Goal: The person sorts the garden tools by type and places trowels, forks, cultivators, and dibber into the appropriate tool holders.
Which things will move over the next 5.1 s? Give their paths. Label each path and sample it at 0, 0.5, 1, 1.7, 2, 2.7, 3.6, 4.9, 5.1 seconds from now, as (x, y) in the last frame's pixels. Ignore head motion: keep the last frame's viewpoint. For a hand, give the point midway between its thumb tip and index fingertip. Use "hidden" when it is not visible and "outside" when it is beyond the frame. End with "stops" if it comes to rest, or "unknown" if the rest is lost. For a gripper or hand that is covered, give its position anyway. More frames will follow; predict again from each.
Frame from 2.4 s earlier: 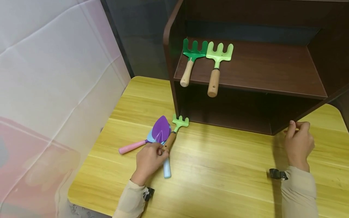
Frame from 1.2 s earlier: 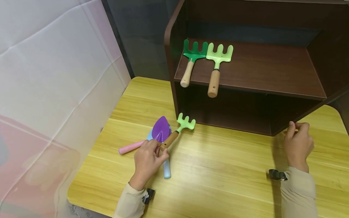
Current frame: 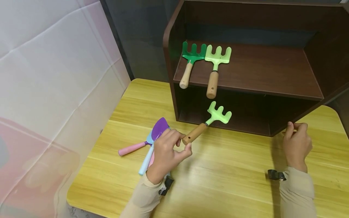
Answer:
light green hand rake with wooden handle: (206, 124) (216, 122) (229, 114) (235, 96) (238, 91) (245, 83) (248, 73) stops
left hand: (178, 142) (186, 140) (193, 136) (207, 118) (212, 115) (229, 110) (236, 101) (218, 109) (208, 110)

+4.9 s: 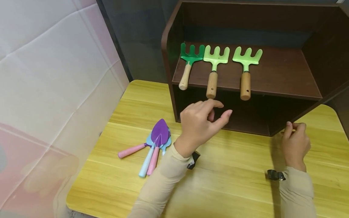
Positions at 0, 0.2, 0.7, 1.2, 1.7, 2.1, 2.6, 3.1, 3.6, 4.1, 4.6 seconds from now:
left hand: (217, 110) (208, 111) (173, 107) (150, 110) (138, 120) (136, 128) (136, 141) (141, 152) (145, 162) (146, 168) (145, 169)

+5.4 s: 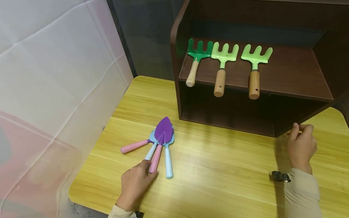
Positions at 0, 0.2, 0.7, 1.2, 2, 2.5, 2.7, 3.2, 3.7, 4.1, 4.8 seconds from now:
purple trowel with pink handle: (161, 142) (161, 142) (161, 142) (161, 141) (162, 140) (163, 142) (165, 142) (167, 142) (174, 140) (180, 136) (185, 126)
left hand: (147, 166) (147, 168) (147, 170) (144, 167) (142, 165) (143, 165) (144, 165) (146, 164) (152, 159) (158, 153) (165, 140)

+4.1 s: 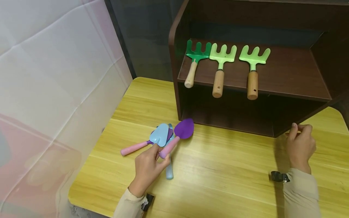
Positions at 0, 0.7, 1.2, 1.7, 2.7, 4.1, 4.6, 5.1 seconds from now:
purple trowel with pink handle: (179, 137) (184, 127) (187, 120) (188, 119) (190, 113) stops
left hand: (157, 154) (164, 141) (170, 133) (172, 131) (175, 130) (178, 133) (175, 131) (169, 133)

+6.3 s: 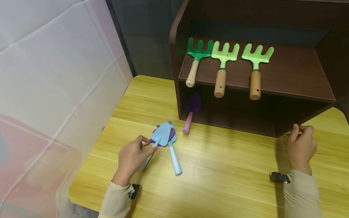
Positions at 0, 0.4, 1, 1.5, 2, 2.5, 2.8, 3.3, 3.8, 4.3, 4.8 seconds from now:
light blue trowel: (158, 142) (158, 142) (158, 142) (158, 142) (155, 144) (155, 144) (154, 143) (151, 139) (159, 136) (178, 130) (194, 120)
left hand: (146, 146) (140, 154) (136, 160) (137, 164) (135, 167) (135, 166) (133, 165) (130, 160) (137, 155) (153, 149) (171, 136)

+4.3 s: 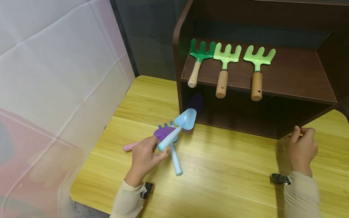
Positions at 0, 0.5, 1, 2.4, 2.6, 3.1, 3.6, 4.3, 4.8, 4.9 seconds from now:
light blue trowel: (181, 127) (194, 119) (202, 115) (212, 112) stops
left hand: (154, 148) (172, 136) (182, 131) (197, 125) (198, 125) (200, 127) (202, 128) (202, 133) stops

